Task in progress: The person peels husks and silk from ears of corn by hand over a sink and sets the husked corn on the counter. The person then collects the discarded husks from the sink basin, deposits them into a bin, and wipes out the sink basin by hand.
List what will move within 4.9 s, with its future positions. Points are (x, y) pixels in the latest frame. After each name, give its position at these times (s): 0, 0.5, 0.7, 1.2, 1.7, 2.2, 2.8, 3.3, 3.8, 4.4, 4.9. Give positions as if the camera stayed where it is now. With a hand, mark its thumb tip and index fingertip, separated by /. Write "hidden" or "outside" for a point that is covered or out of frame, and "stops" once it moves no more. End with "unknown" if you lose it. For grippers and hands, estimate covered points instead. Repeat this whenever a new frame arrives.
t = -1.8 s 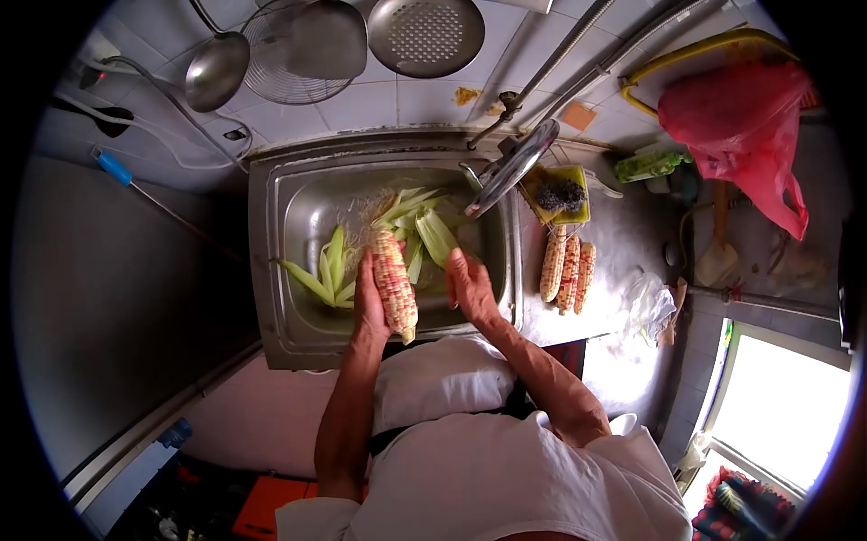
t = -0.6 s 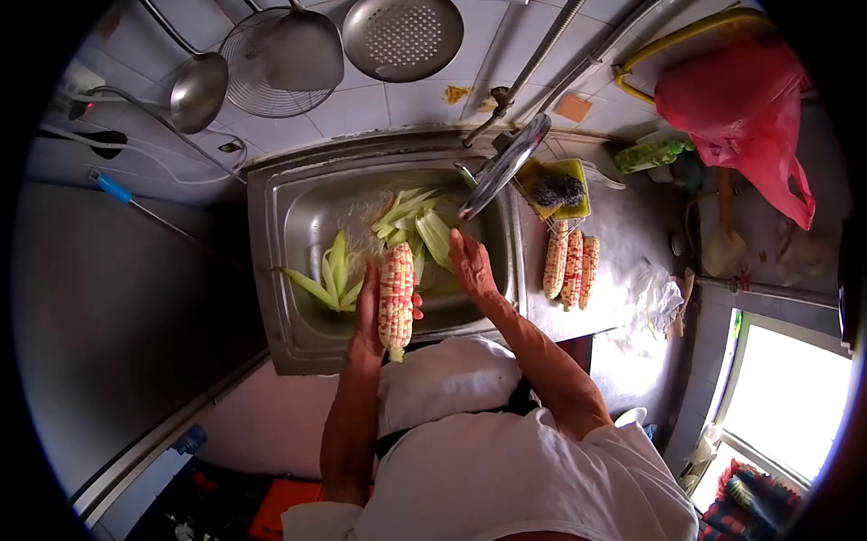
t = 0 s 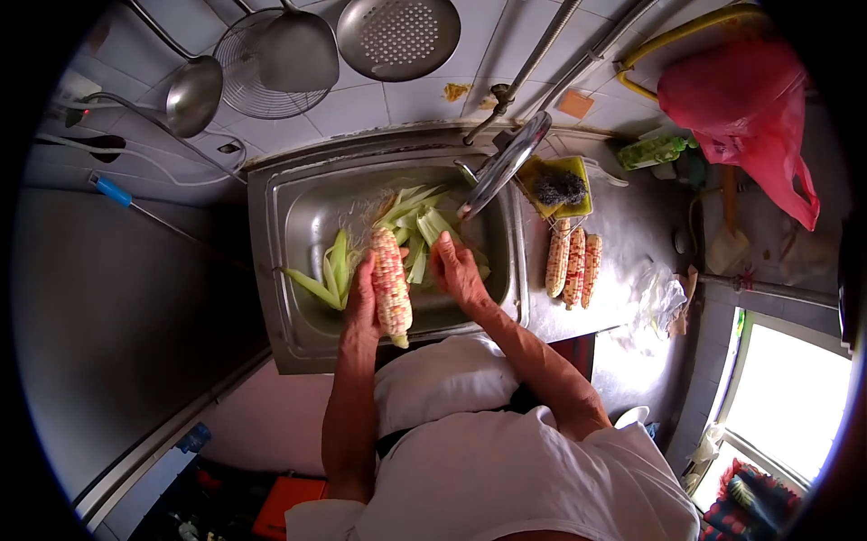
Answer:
husked ear of corn: (390, 284) (372, 261) (379, 255) (381, 289) (549, 261) (590, 246) (620, 256) hidden hidden (621, 269) (621, 269)
clear plastic bag: (654, 300) (654, 300) (654, 300) (654, 300) (654, 300) (654, 300) (679, 319) (690, 324) (657, 318) (542, 310) (361, 387)
thin strip of corn husk: hidden hidden hidden hidden hidden (648, 313) (680, 321) (692, 320) (639, 316) (480, 323) (284, 428)
left hand: (370, 253)/(399, 256) (339, 236)/(370, 231) (341, 237)/(372, 234) (392, 276)/(390, 271) (567, 274)/(547, 234) (606, 260)/(598, 233) (624, 277)/(625, 251) (716, 311)/(728, 314) (635, 333)/(659, 298) (500, 328)/(501, 321) (284, 439)/(279, 425)
right hand: (438, 240)/(432, 267) (429, 268)/(426, 286) (401, 299)/(406, 317) (467, 307)/(451, 284) (594, 333)/(601, 322) (654, 348)/(648, 356) (679, 367)/(679, 361) (692, 378)/(701, 360) (687, 343)/(683, 313) (605, 306)/(608, 268) (432, 359)/(420, 349)

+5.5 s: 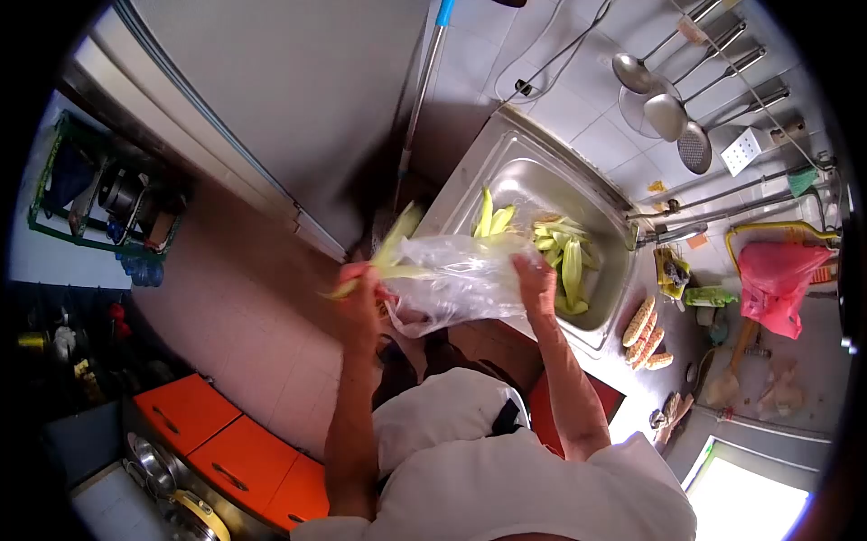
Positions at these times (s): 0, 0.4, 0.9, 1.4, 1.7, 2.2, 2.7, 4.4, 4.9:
clear plastic bag: (458, 280) (495, 260) (502, 300) (484, 304) (473, 279) (566, 249) (582, 256) (613, 333) (639, 387)
thin strip of corn husk: (382, 264) (304, 292) (362, 291) (370, 283) hidden hidden hidden hidden hidden
left hand: (376, 272)/(377, 269) (296, 298)/(297, 296) (359, 293)/(356, 292) (391, 292)/(380, 281) (442, 272)/(428, 267) (537, 231)/(540, 214) (632, 261)/(633, 253) (616, 311)/(617, 303) (644, 329)/(654, 322)
right hand: (515, 257)/(517, 253) (547, 269)/(547, 274) (534, 292)/(535, 288) (526, 288)/(528, 286) (525, 281)/(533, 281) (610, 284)/(637, 282) (571, 251)/(570, 245) (651, 331)/(642, 331) (667, 386)/(673, 385)

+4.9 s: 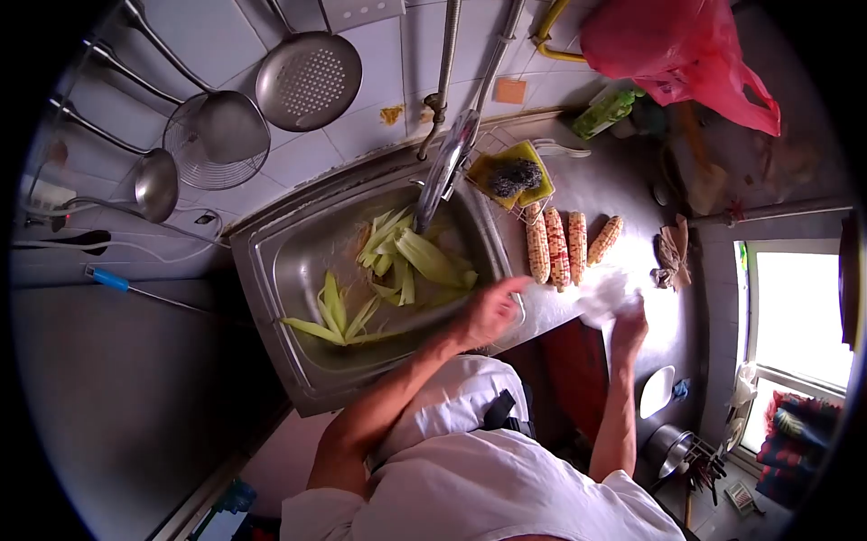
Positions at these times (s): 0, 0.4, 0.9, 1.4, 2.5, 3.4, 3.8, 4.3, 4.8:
clear plastic bag: (600, 295) (643, 265) stops
bunch of green corn husks: (393, 270) (393, 270) (388, 256) (431, 248) (416, 292) (369, 274) (353, 265) (358, 284) (387, 284)
left hand: (518, 308)/(528, 283) (349, 319)/(313, 326) (349, 254)/(316, 260) (446, 274)/(437, 259) (406, 278)/(405, 274) (354, 261)/(353, 255) (338, 261)/(339, 253) (351, 282)/(358, 274) (392, 296)/(388, 281)
right hand: (619, 306)/(629, 291) (612, 264)/(621, 254) (434, 283)/(447, 252) (425, 273)/(442, 255) (407, 277)/(405, 290) (395, 259)/(382, 263) (367, 302)/(360, 281) (390, 284)/(378, 271) (401, 286)/(393, 281)

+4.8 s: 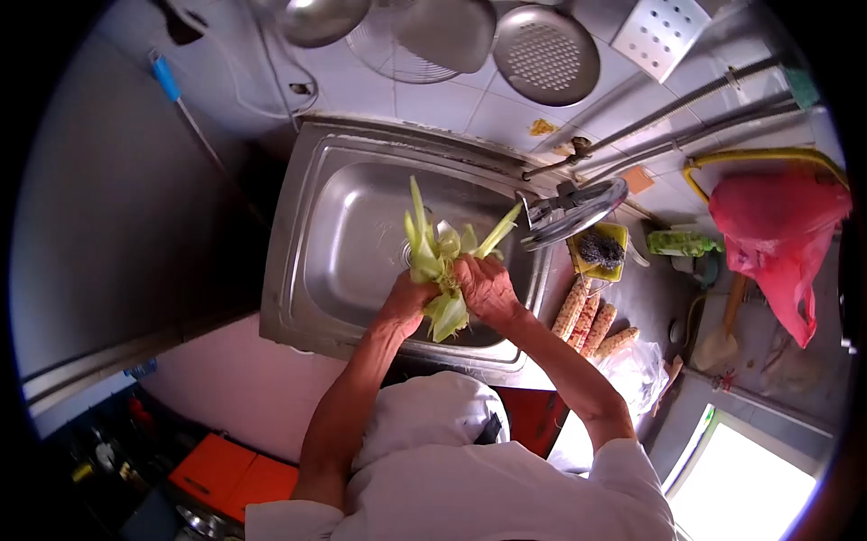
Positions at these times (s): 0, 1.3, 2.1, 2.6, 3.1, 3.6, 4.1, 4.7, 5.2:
bunch of green corn husks: (442, 268) (309, 319) (308, 327) hidden hidden hidden hidden hidden hidden
left hand: (446, 283)/(446, 266) (309, 329)/(291, 318) (328, 321)/(326, 319) (279, 319)/(283, 314) (274, 280)/(263, 280) stops
right hand: (460, 279)/(459, 271) (378, 352)/(399, 326) (384, 354)/(408, 329) (397, 355)/(405, 329) (462, 299)/(478, 277) (398, 256)/(404, 230) (366, 250)/(363, 224) (393, 196)/(405, 186) (367, 227)/(353, 215)

